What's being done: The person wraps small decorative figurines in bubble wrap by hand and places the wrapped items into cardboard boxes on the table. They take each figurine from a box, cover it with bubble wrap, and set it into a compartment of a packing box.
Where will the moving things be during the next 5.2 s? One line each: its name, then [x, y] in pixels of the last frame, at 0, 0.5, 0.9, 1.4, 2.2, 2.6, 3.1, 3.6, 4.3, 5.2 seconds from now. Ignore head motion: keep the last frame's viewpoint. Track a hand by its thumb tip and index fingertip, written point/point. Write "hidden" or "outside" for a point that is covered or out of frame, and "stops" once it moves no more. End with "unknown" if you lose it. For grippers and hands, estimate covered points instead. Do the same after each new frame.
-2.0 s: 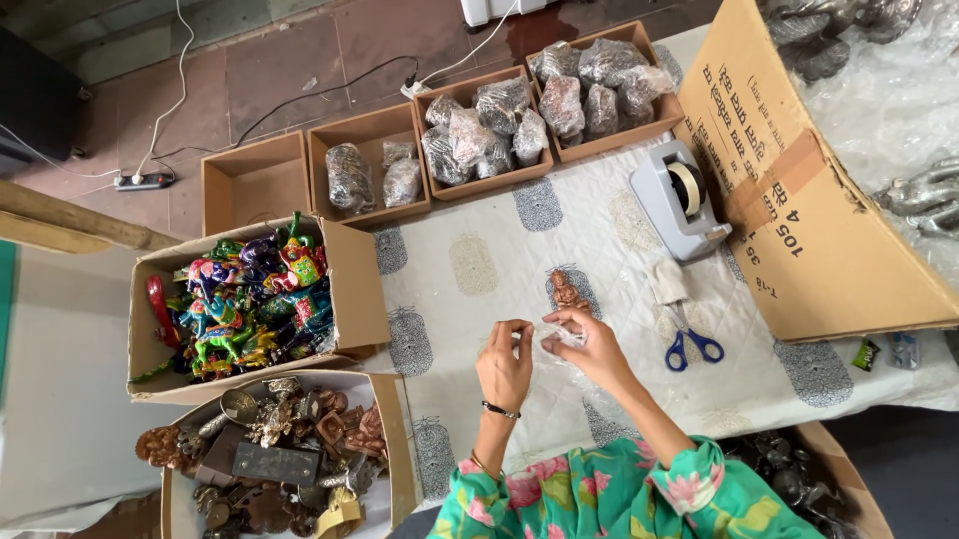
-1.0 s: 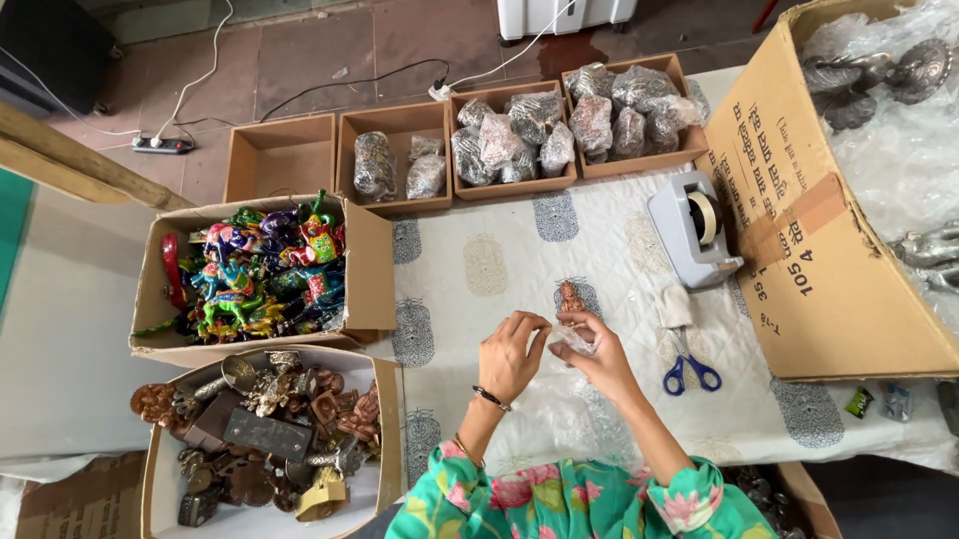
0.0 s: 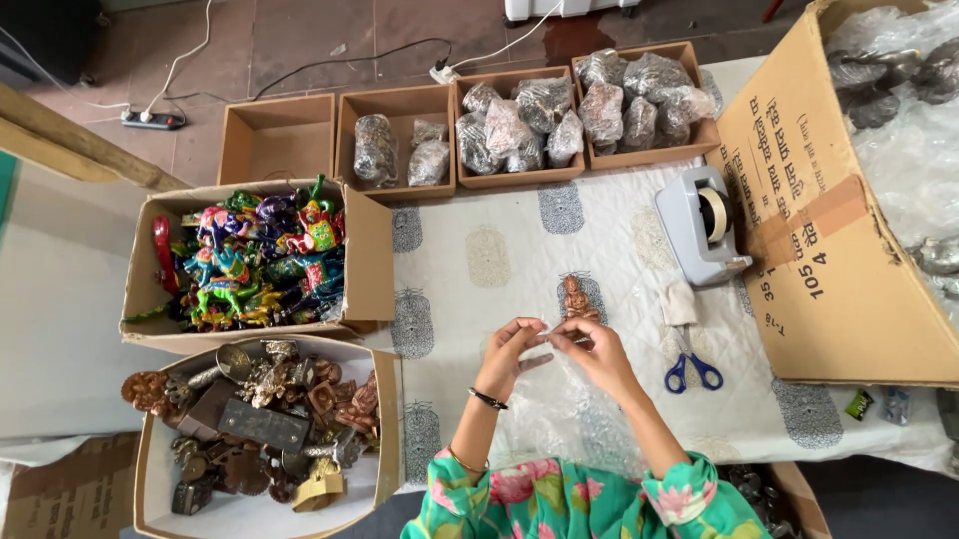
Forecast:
left hand: [531, 326]/[539, 324] [550, 352]/[550, 324] [557, 355]/[546, 329] [547, 346]/[543, 343] [548, 344]/[545, 318] [532, 330]/[516, 309] [502, 315]/[496, 308] [545, 334]/[553, 338] [546, 335]/[536, 317] [516, 338]/[521, 320]
right hand: [555, 341]/[554, 337] [556, 343]/[558, 336] [556, 340]/[560, 332] [559, 342]/[564, 336] [556, 352]/[560, 343] [558, 361]/[557, 357] [569, 349]/[566, 340] [561, 342]/[565, 337] [570, 339]/[572, 334] [572, 352]/[570, 328]

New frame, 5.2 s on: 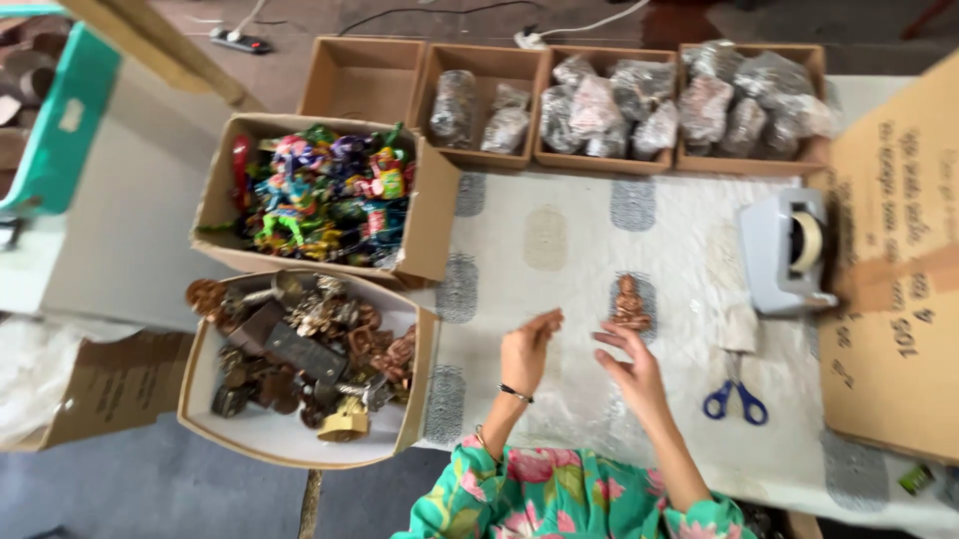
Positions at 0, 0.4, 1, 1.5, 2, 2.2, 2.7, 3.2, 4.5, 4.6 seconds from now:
clear bubble wrap sheet: [584, 401] [587, 402] [577, 404] [576, 395] [589, 397] [570, 383] [583, 372] [582, 359] [574, 379] [569, 375]
left hand: [546, 328]/[554, 311] [375, 316]/[370, 306] [570, 374]/[561, 337] [534, 325]/[538, 316] [526, 320]/[526, 308] [517, 305]/[526, 293] [564, 316]/[548, 288] [539, 310]/[537, 311] [556, 327]/[551, 298] [556, 323]/[555, 304]
right hand: [600, 353]/[603, 328] [617, 343]/[621, 324] [583, 345]/[586, 324] [634, 345]/[635, 333] [662, 313]/[663, 306] [658, 320]/[659, 308] [590, 318]/[590, 302] [656, 298]/[660, 294] [570, 333]/[572, 331] [574, 330]/[575, 328]

